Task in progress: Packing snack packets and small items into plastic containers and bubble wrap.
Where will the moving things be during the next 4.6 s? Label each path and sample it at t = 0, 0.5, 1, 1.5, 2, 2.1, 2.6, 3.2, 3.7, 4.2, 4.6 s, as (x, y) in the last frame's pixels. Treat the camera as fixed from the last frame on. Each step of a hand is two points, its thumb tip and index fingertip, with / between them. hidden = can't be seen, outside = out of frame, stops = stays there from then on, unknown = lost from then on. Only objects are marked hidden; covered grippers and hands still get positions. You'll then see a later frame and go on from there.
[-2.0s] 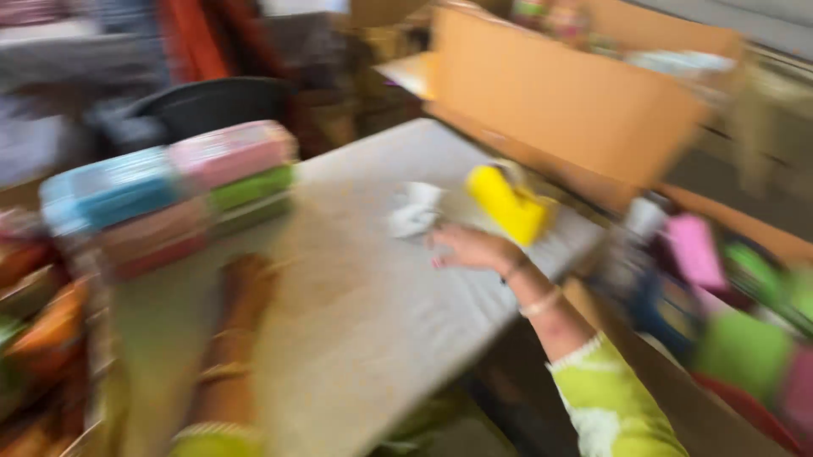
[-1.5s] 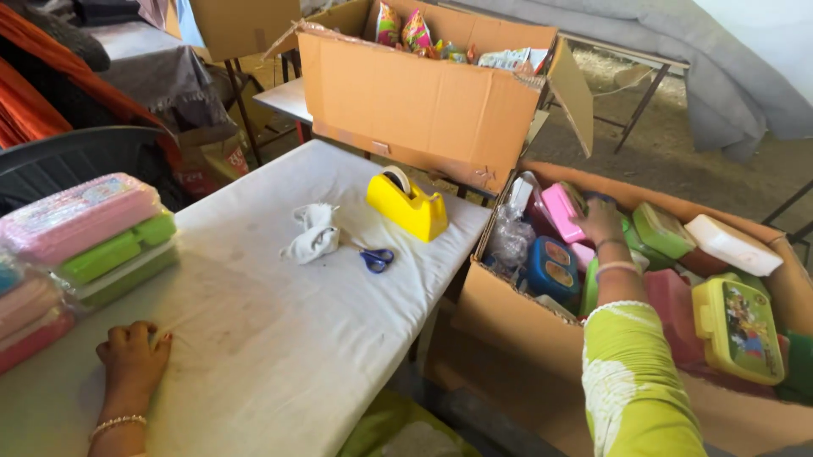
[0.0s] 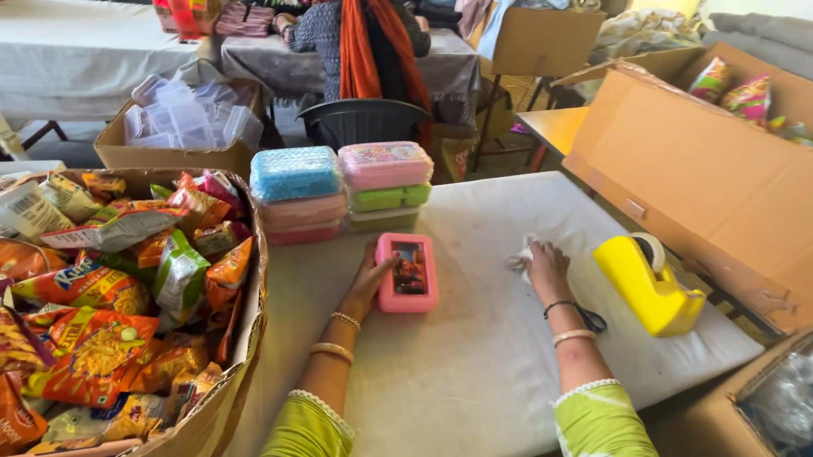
pink plastic lunch box: (408, 272) (406, 289) (402, 270) (387, 263) (402, 266) (405, 265) (419, 251) (416, 261) (430, 246) (405, 238) (392, 264)
white wiping cloth: (527, 259) (378, 239) (369, 253) (423, 250) (429, 244) (430, 244) (434, 226) (429, 233) (448, 224) (456, 218) (464, 226)
left hand: (395, 255)/(387, 237) (372, 252)/(373, 241) (359, 247)/(374, 244) (349, 245)/(349, 233) (377, 251)/(384, 244) (383, 249)/(384, 238) (425, 270)/(402, 225) (419, 268)/(410, 227) (431, 268)/(429, 236) (351, 233)/(336, 225) (342, 233)/(356, 233)
right hand: (516, 254)/(529, 243) (387, 250)/(387, 231) (382, 287)/(383, 263) (423, 256)/(404, 243) (431, 257)/(401, 251) (428, 254)/(401, 249) (428, 248)/(418, 233) (426, 251)/(418, 237) (443, 240)/(429, 232) (463, 232)/(438, 226) (473, 219)/(471, 224)

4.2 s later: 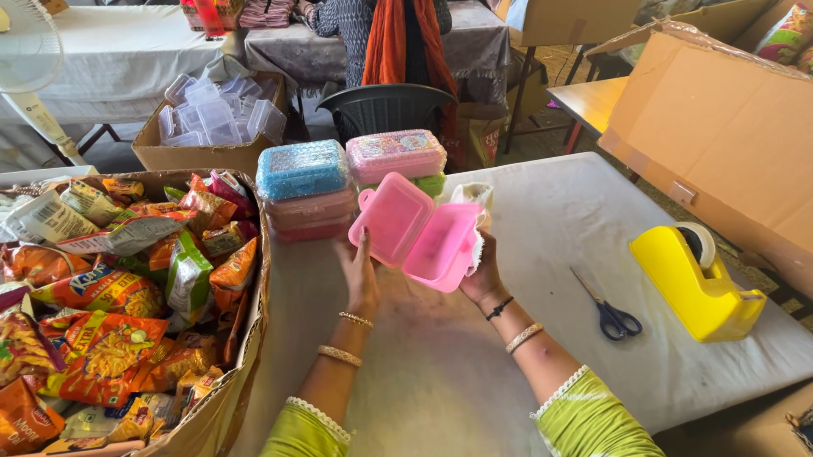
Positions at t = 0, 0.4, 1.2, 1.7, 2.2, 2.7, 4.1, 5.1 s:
pink plastic lunch box: (417, 236) (405, 263) (408, 271) (408, 267) (412, 270) (414, 276) (433, 319) (433, 319)
white wiping cloth: (474, 213) (483, 221) (427, 249) (403, 311) (401, 315) (385, 293) (495, 254) (488, 242)
green snack packet: (188, 275) (188, 275) (188, 275) (188, 275) (188, 275) (188, 275) hidden (202, 300)
left hand: (365, 231)/(351, 223) (355, 231)/(372, 231) (364, 235)/(382, 242) (359, 238)/(377, 250) (359, 240)/(375, 247) (370, 243)/(381, 268) (263, 269)/(255, 263) (205, 282)/(211, 237)
right hand: (481, 227)/(455, 222) (492, 214)/(492, 218) (439, 263)/(437, 254) (414, 317)/(409, 313) (395, 303)/(408, 309) (395, 310)/(384, 294) (445, 278)/(442, 269) (494, 258)/(500, 242)

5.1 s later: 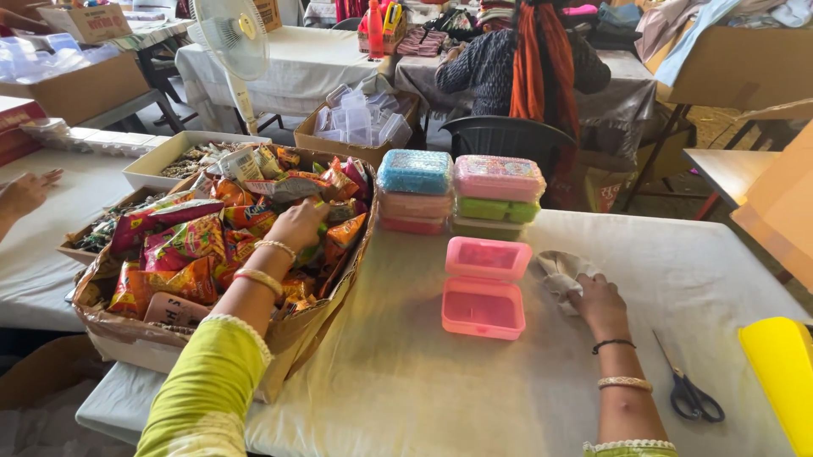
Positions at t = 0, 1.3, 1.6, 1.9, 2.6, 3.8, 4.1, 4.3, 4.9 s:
white wiping cloth: (565, 277) (486, 256) (482, 272) (500, 264) (544, 262) (542, 269) (597, 259) (577, 291) (577, 295)
green snack packet: (309, 248) (470, 309) (442, 281) (460, 274) (480, 260) (475, 263) (475, 263) (471, 260) (469, 259)
left hand: (313, 238)/(326, 205) (453, 274)/(469, 272) (414, 261)/(426, 255) (420, 252)/(426, 252) (472, 280)/(456, 266) (464, 278)/(457, 263) (465, 277)/(455, 264) stops
right hand: (567, 294)/(579, 280) (512, 277)/(491, 265) (486, 301)/(477, 280) (480, 293)/(492, 272) (498, 282)/(517, 247) (542, 277)/(544, 272) (582, 263)/(611, 269) (564, 267)/(588, 250) (486, 289)/(493, 268)

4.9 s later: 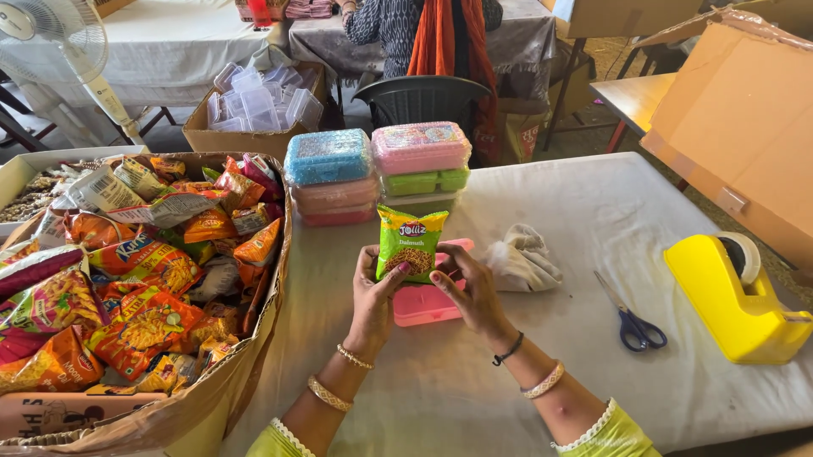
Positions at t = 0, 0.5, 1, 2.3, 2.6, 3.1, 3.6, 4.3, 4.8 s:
white wiping cloth: (522, 259) (522, 259) (522, 259) (522, 259) (522, 259) (522, 259) (522, 259) (505, 261) (499, 263)
green snack packet: (409, 244) (424, 247) (424, 249) (421, 279) (435, 283) (431, 288) (433, 292) (441, 289) (441, 289)
left hand: (403, 264)/(390, 254) (410, 269)/(396, 258) (400, 268)/(388, 240) (423, 311)/(407, 248) (424, 311)/(399, 245) (424, 304)/(406, 273) (417, 288)/(408, 281) (249, 204)/(253, 202) (257, 215)/(264, 193)
right hand: (432, 274)/(435, 250) (430, 273)/(433, 258) (433, 268)/(438, 258) (437, 278)/(432, 256) (448, 271)/(446, 263) (454, 273)/(440, 268) (444, 270)/(442, 265) (505, 260)/(514, 237) (505, 249)/(515, 246)

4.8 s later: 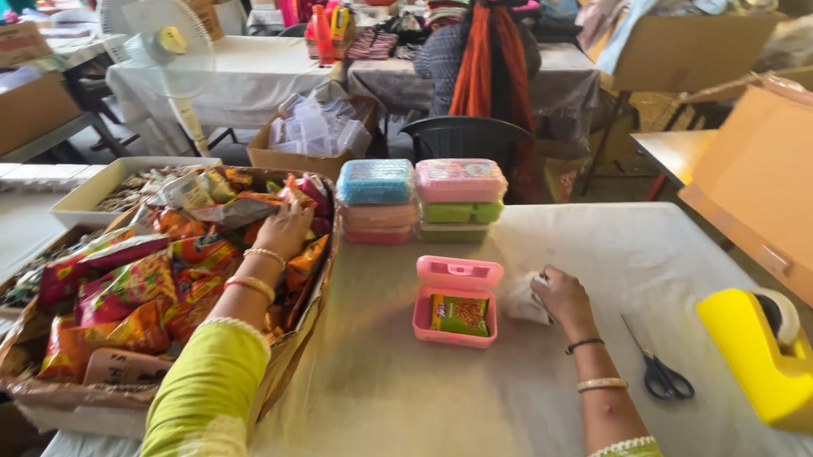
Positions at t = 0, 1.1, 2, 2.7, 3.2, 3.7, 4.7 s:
white wiping cloth: (526, 296) (496, 307) (537, 277) stops
small red-brown snack packet: hidden (478, 302) (435, 304) (432, 312) (435, 314) hidden hidden
left hand: (299, 226)/(307, 207) (483, 325)/(485, 266) (435, 325)/(444, 295) (425, 305)/(440, 297) (430, 320)/(432, 307) (443, 319)/(445, 303) (444, 319)/(449, 291)
right hand: (533, 282)/(543, 280) (513, 286)/(490, 288) (578, 260)/(563, 278) (505, 275)/(497, 260) (497, 275)/(496, 271) (498, 279)/(502, 302) (484, 328)/(484, 296)

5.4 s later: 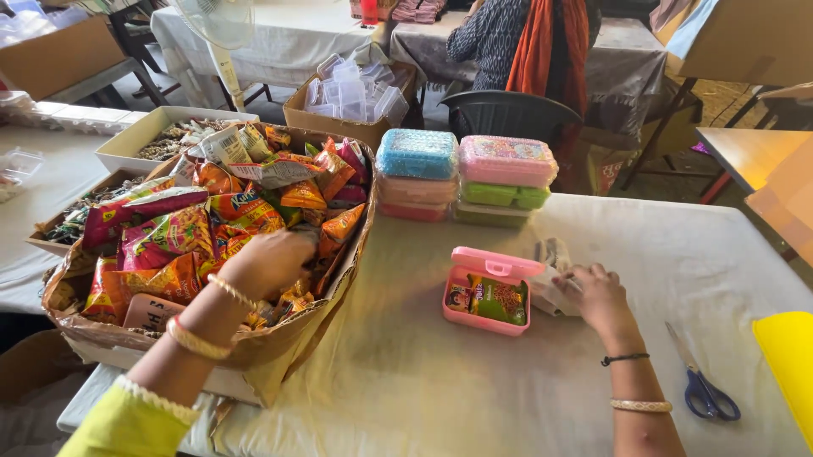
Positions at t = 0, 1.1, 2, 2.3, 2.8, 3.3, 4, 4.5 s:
white wiping cloth: (554, 277) (548, 286) (600, 265) (491, 277) (545, 280) (570, 264) (583, 263) (583, 263)
small orange-yellow snack packet: hidden hidden (416, 256) (450, 267) (502, 285) (468, 275) (468, 276) (475, 276)
left hand: (295, 265)/(303, 256) (302, 273)/(302, 268) (427, 288)/(420, 240) (503, 319)/(533, 296) (516, 317)/(517, 258) (478, 286)/(470, 277) (470, 284)/(473, 266) (469, 283)/(481, 263)
right hand: (555, 275)/(565, 274) (534, 300)/(543, 282) (610, 281)/(618, 266) (490, 322)/(496, 275) (570, 279)/(574, 266) (565, 267)/(575, 253) (523, 278)/(543, 263) (522, 282)/(539, 274)

